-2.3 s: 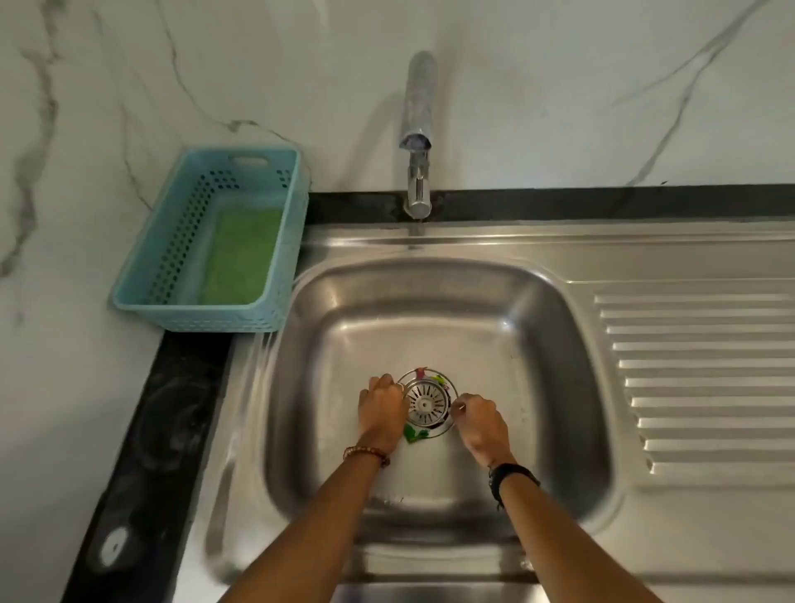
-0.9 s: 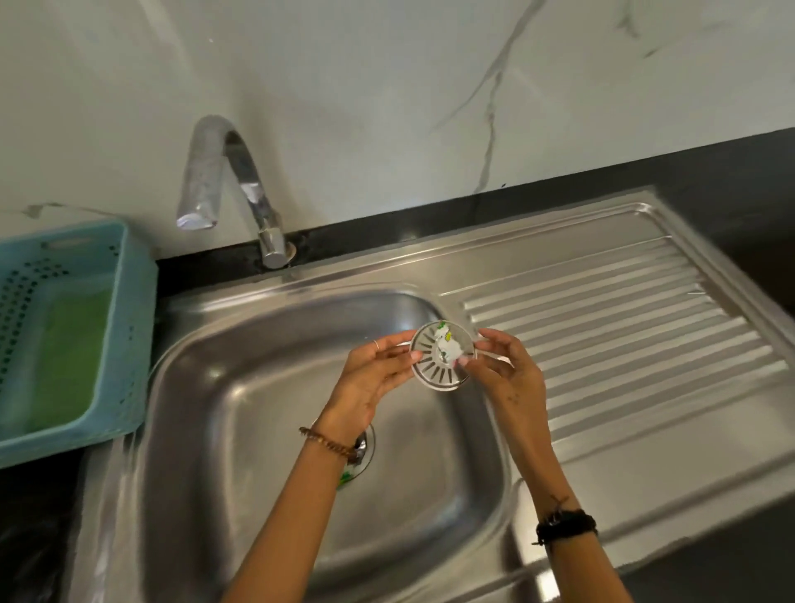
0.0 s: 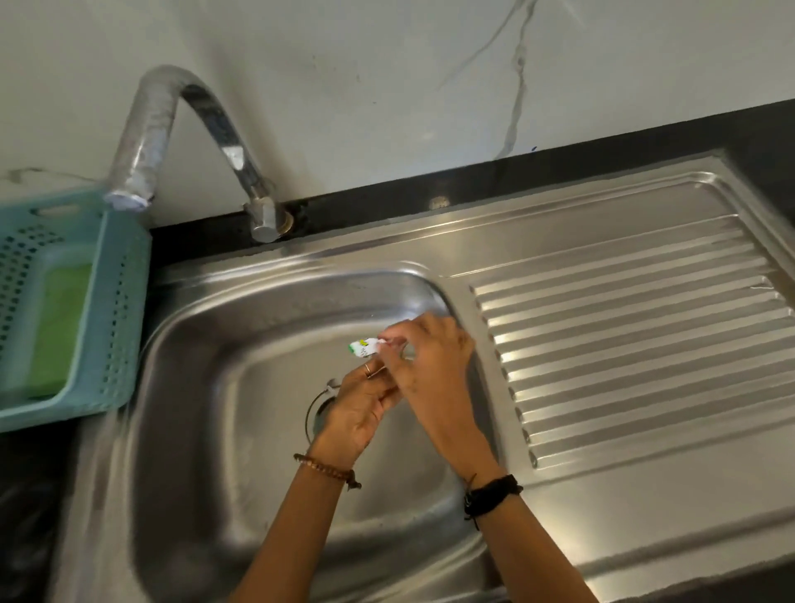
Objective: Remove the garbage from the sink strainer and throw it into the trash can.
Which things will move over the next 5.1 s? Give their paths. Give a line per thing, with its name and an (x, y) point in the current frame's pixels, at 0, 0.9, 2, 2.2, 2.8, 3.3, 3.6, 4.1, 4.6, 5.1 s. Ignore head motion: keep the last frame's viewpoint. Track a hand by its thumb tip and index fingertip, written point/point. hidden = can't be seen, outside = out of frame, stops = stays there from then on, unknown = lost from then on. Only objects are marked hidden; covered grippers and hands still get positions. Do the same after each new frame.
round metal sink strainer: (405, 353) (410, 360) (496, 295) stops
green and white wrapper scraps: (334, 451) (334, 451) (334, 451) (334, 451) (339, 440) (311, 440) (226, 493) outside outside hidden
silver foil wrapper scrap: hidden hidden hidden (338, 425) (349, 420) (335, 416) (238, 464) outside outside hidden
left hand: (402, 374)/(408, 352) (384, 372)/(383, 350) (402, 359)/(408, 360) (313, 420)/(318, 417) (323, 446)/(321, 438) (289, 444)/(292, 437) (210, 506)/(194, 510) outside outside outside
right hand: (379, 341)/(382, 338) (430, 343)/(433, 331) (402, 346)/(395, 351) (352, 413)/(350, 414) (354, 427)/(360, 428) (331, 417)/(330, 430) (258, 459)/(245, 491) outside outside outside

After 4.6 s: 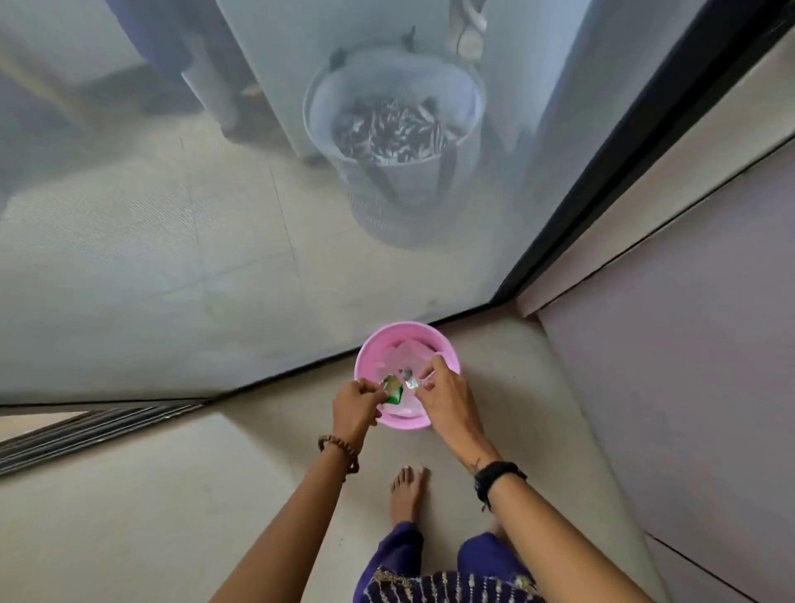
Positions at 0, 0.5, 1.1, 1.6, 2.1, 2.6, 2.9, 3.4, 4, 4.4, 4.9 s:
green, white and pink wrapper scraps: hidden hidden hidden outside outside outside outside outside (432, 374) hidden hidden
small printed foil scrap: hidden hidden hidden hidden hidden outside outside outside (393, 373) (392, 381) hidden
left hand: (385, 399)/(385, 401) (404, 371)/(409, 376) unknown
right hand: (418, 383)/(421, 379) (427, 366)/(420, 374) unknown

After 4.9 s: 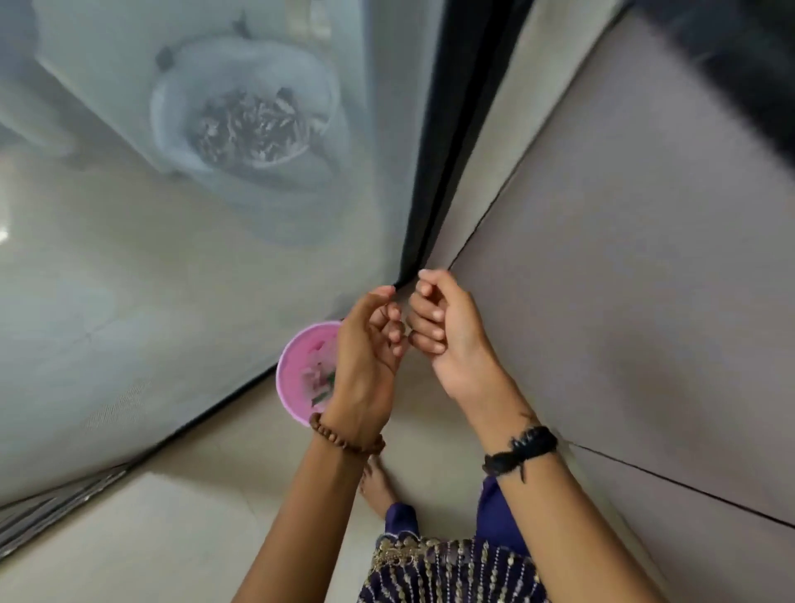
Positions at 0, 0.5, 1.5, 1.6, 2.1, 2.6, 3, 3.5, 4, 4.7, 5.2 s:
green and pink wrapper scraps: hidden hidden outside outside outside (561, 296) (347, 373) (343, 377) hidden hidden hidden
crumpled silver wrapper scrap: hidden hidden outside outside outside (495, 297) (323, 383) (328, 378) hidden hidden hidden

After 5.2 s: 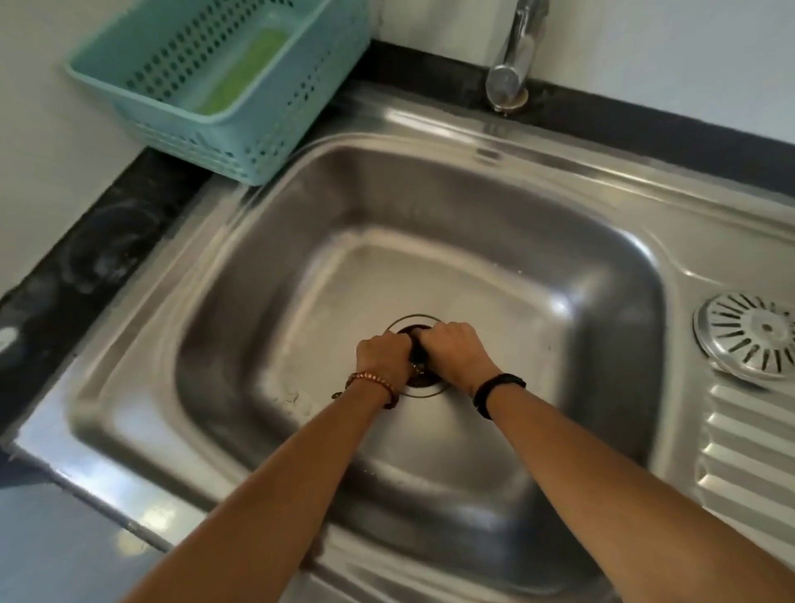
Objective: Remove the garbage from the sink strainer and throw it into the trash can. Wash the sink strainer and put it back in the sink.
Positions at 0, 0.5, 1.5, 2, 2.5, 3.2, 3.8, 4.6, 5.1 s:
round metal sink strainer: (750, 336) (750, 336) (750, 336) (750, 336) (750, 336) (750, 336) (750, 336) (721, 329) (460, 210)
small green wrapper scrap: (432, 335) (445, 317) outside outside hidden hidden hidden hidden hidden
small silver foil scrap: (416, 367) (289, 461) outside outside hidden hidden hidden hidden hidden
left hand: (408, 354)/(401, 351) (404, 343)/(398, 338) outside outside outside outside (677, 432)/(702, 452) (702, 329)/(707, 319) (428, 208)/(435, 193)
right hand: (424, 343)/(418, 336) (443, 322)/(443, 318) outside outside outside outside (731, 370)/(727, 393) (782, 347)/outside (522, 45)/(549, 17)

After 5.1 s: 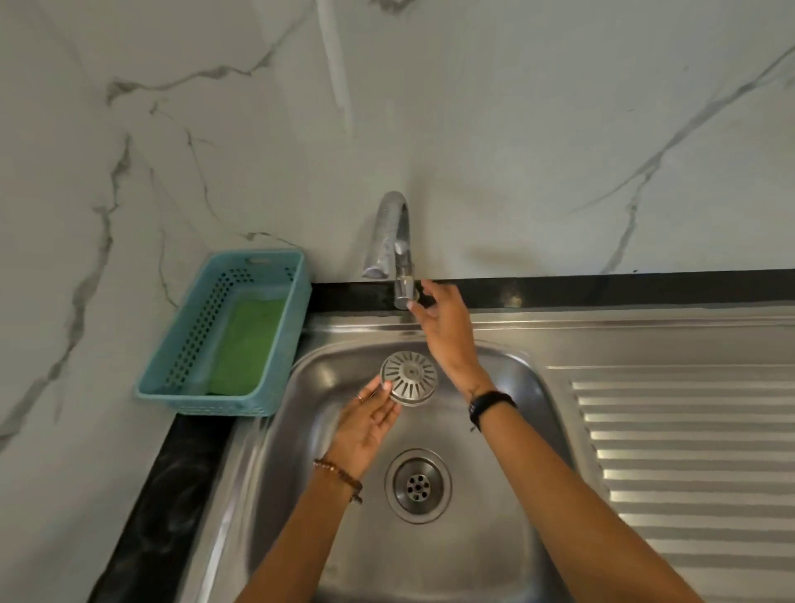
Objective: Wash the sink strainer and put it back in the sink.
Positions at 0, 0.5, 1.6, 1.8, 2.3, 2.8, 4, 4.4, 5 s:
round metal sink strainer: (409, 377) (413, 379) (394, 406) (398, 401) (385, 399) (397, 407) (419, 441) (415, 474) (416, 482)
left hand: (391, 389)/(391, 376) (393, 386)/(393, 374) (378, 422)/(378, 413) (379, 403)/(374, 400) (363, 408)/(360, 408) (374, 408)/(374, 412) (395, 452)/(392, 458) (390, 476)/(391, 471) (397, 481)/(383, 468)
right hand: (410, 301)/(417, 280) (396, 294)/(394, 287) (412, 402)/(412, 379) (418, 408)/(414, 392) (408, 400)/(403, 393) (409, 314)/(407, 308) (444, 446)/(435, 437) (443, 465)/(439, 453) (439, 468)/(438, 466)

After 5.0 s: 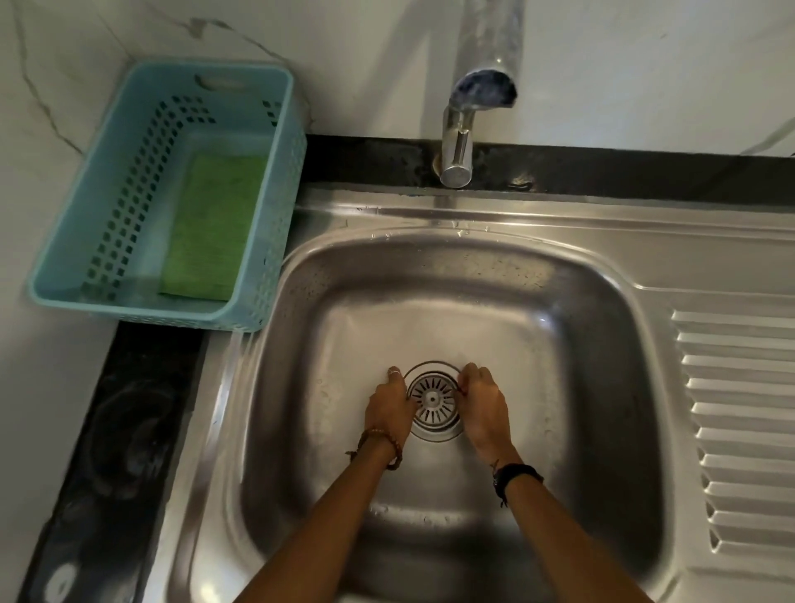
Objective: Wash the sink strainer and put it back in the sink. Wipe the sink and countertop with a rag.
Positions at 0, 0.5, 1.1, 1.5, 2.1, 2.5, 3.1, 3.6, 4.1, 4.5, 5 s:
teal plastic basket: (178, 195) (178, 195) (178, 195) (184, 205) (192, 208) (187, 207) (188, 216) (177, 204) (174, 188) (175, 186) (182, 195)
green rag: (214, 226) (214, 226) (214, 226) (220, 237) (237, 236) (235, 221) (156, 135) (394, 265) (361, 228) (294, 306) (358, 239)
left hand: (412, 397)/(395, 379) (405, 368)/(406, 372) (293, 314)/(297, 293) (151, 249)/(160, 268) (145, 237)/(164, 264) (137, 247)/(52, 175) (140, 243)/(58, 165) (267, 307)/(243, 306) (253, 284)/(226, 275) (252, 275)/(227, 274) (259, 282)/(241, 264)
right hand: (462, 387)/(461, 384) (427, 364)/(428, 383) (289, 290)/(274, 280) (148, 198)/(188, 198) (202, 195)/(224, 200) (141, 225)/(217, 187) (148, 53)/(157, 88) (409, 229)/(380, 229) (305, 239)/(301, 190) (279, 355)/(257, 325) (344, 250)/(330, 200)

